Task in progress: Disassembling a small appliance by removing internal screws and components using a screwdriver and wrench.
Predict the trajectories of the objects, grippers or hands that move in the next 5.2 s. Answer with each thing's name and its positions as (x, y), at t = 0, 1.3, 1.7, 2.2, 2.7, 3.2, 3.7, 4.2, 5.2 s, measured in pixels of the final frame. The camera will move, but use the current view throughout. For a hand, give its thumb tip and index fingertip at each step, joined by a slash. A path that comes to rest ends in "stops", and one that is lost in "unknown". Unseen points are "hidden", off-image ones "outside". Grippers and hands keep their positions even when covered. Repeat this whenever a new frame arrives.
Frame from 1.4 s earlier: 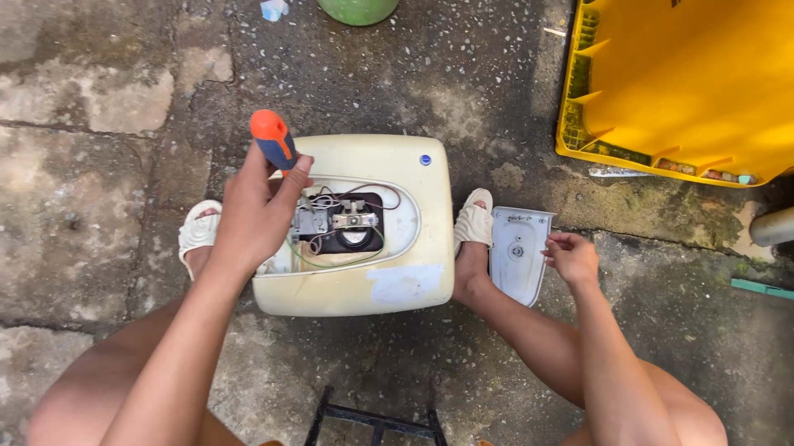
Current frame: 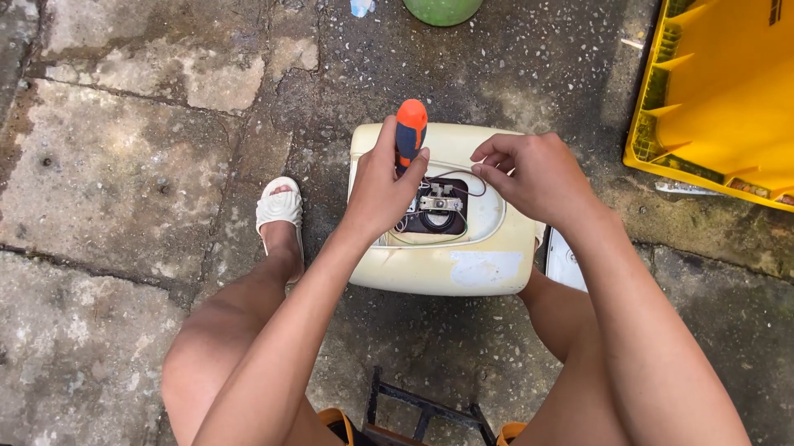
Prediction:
orange and blue screwdriver: (408, 144) (390, 226) (390, 227) (393, 226) (393, 226) (394, 227) (395, 223) (397, 230) (394, 237)
brown wire: (481, 186) hidden hidden hidden hidden hidden (456, 195) (449, 191) (436, 184)
left hand: (417, 153)/(411, 139) (378, 230)/(395, 196) stops
right hand: (486, 172)/(477, 162) (456, 189)/(454, 189) (459, 190)/(456, 190) (458, 187)/(456, 190) (458, 187)/(455, 188) (460, 184)/(457, 186) (462, 200)/(459, 199) (439, 187)/(441, 189) (441, 182)/(440, 184)

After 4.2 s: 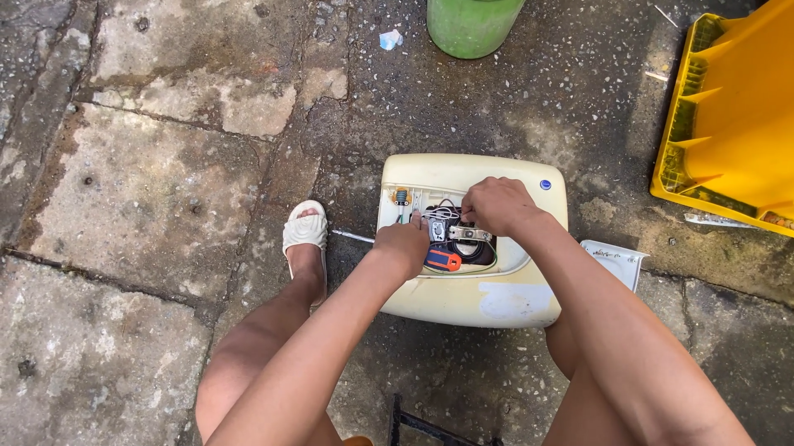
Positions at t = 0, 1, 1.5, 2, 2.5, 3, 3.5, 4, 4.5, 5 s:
orange and blue screwdriver: (426, 256) (423, 263) (426, 265) (415, 236) (451, 193) (498, 208) (498, 211) (497, 211) (514, 216) (520, 211)
brown wire: (480, 221) (466, 213) (508, 226) (482, 209) (516, 220) (516, 220) (516, 220) (516, 220) hidden hidden
left hand: (409, 255)/(423, 225) (406, 254)/(425, 227) (409, 255)/(426, 228) (400, 241)/(420, 218) (490, 198)/(475, 202) (513, 220)/(496, 224) (507, 222)/(498, 224) (511, 223)/(499, 224) (506, 237)/(521, 219) (499, 238)/(512, 221)
right hand: (468, 216)/(471, 218) (471, 211)/(470, 213) (469, 195)/(470, 197) (496, 240)/(492, 228) (533, 197)/(525, 181) (540, 203)/(536, 172) (546, 208)/(539, 181) (544, 204)/(536, 180) (509, 216)/(524, 217) (499, 190)/(502, 193)

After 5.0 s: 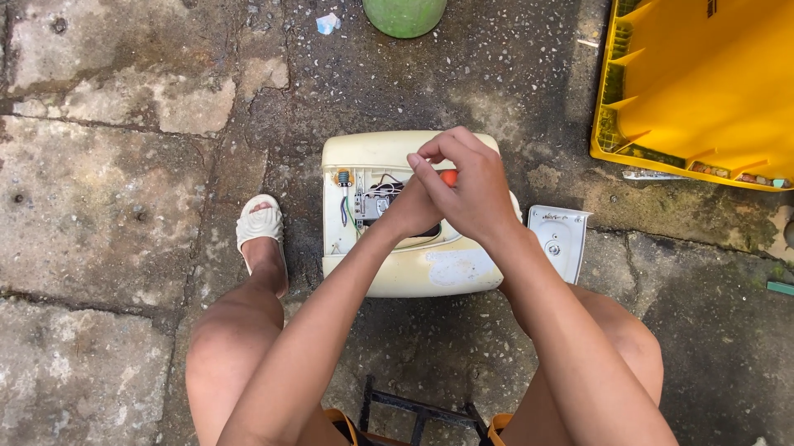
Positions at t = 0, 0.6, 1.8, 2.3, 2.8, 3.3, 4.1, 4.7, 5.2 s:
orange and blue screwdriver: (448, 180) (452, 175) (446, 174) (442, 185) (433, 189) (441, 183) (446, 180) (437, 187) (436, 188)
left hand: (438, 210)/(450, 192) (397, 234)/(405, 216) (449, 208)/(449, 188) (448, 210)/(450, 177) (430, 211)/(445, 149) (439, 204)/(438, 174) (437, 199)/(446, 183) (439, 203)/(432, 192) (438, 206)/(449, 185)
right hand: (415, 158)/(420, 161) (434, 133)/(425, 176) (409, 153)/(422, 191) (428, 189)/(460, 182) (433, 192)/(442, 180) (426, 203)/(446, 161) (432, 185)/(455, 175) (435, 202)/(427, 183) (440, 192)/(434, 181)

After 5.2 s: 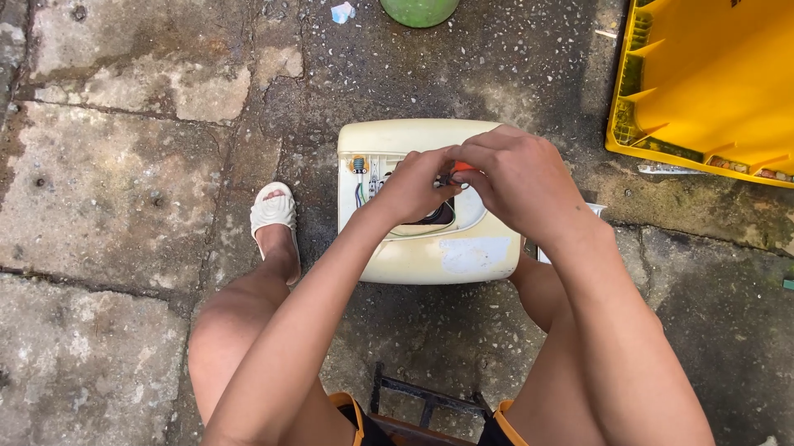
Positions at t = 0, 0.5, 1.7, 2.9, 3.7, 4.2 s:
left hand: (457, 190)/(468, 169) (466, 180)/(450, 174) (457, 189)/(453, 176) (453, 184)/(445, 164) (456, 189)/(457, 164) (458, 188)/(461, 169)
right hand: (461, 173)/(456, 162) (456, 164)/(473, 156) (456, 186)/(440, 158) (439, 183)/(454, 149) (462, 163)/(451, 145) (462, 167)/(443, 147)

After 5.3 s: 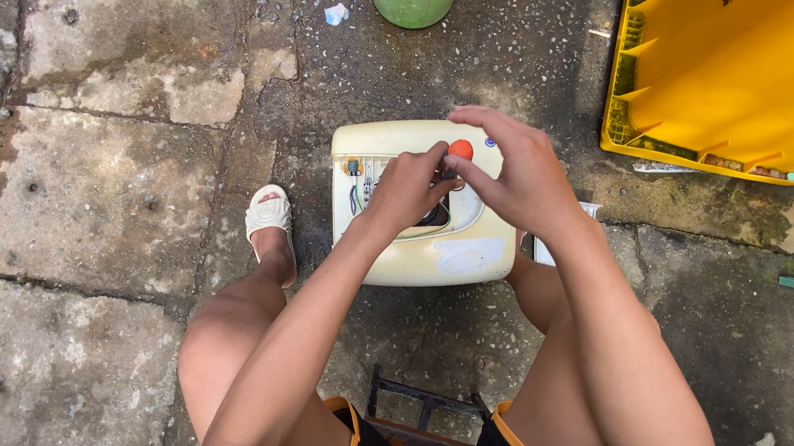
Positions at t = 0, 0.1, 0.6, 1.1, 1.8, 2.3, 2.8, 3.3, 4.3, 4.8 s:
orange and blue screwdriver: (457, 156) (449, 155) (377, 103) (348, 93) (334, 83) (341, 90) (349, 98) (355, 109) (317, 121) (354, 121)
small metal screw: hidden hidden (465, 169) (464, 133) (480, 143) hidden hidden hidden hidden hidden
left hand: (454, 184)/(445, 167) (454, 179)/(444, 164) (406, 109)/(394, 106) (352, 82)/(360, 87) (340, 82)/(356, 80) (348, 84)/(356, 86) (361, 98)/(366, 104) (381, 119)/(371, 114) (337, 122)/(330, 122) (377, 125)/(365, 123)
right hand: (457, 159)/(448, 118) (464, 140)/(466, 103) (482, 184)/(473, 168) (466, 147)/(467, 133) (478, 148)/(480, 149) (591, 218)/(584, 222) (576, 222)/(578, 218) (568, 181)/(566, 173) (453, 208)/(451, 202) (574, 203)/(579, 200)

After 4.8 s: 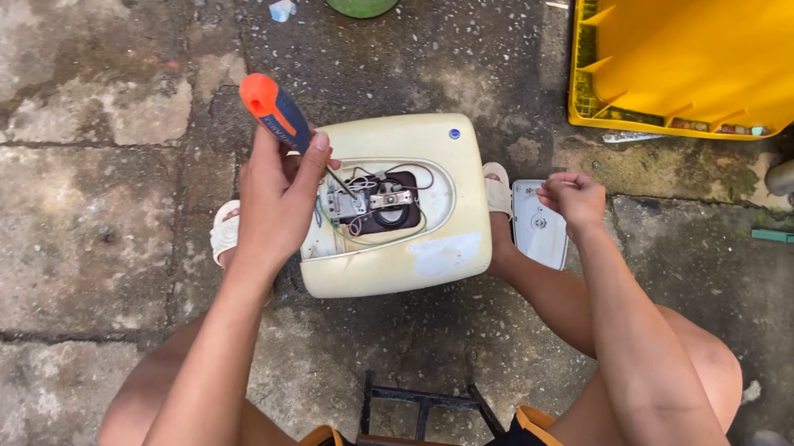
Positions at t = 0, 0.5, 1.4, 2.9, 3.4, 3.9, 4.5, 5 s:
orange and blue screwdriver: (293, 133) (342, 128) (292, 158) (240, 159) (235, 152) (237, 146) (310, 164) (353, 205)
left hand: (319, 135)/(307, 133) (370, 138)/(358, 141) (310, 172)/(294, 150) (256, 173)/(234, 143) (252, 166)/(229, 136) (263, 157)/(237, 158) (314, 184)/(308, 162) (350, 217)/(348, 201)
right hand: (547, 184)/(551, 180) (564, 209)/(561, 207) (456, 141)/(446, 134) (362, 218)/(355, 197) (360, 217)/(355, 194) (370, 205)/(374, 180) (419, 211)/(416, 211) (443, 200)/(438, 193)

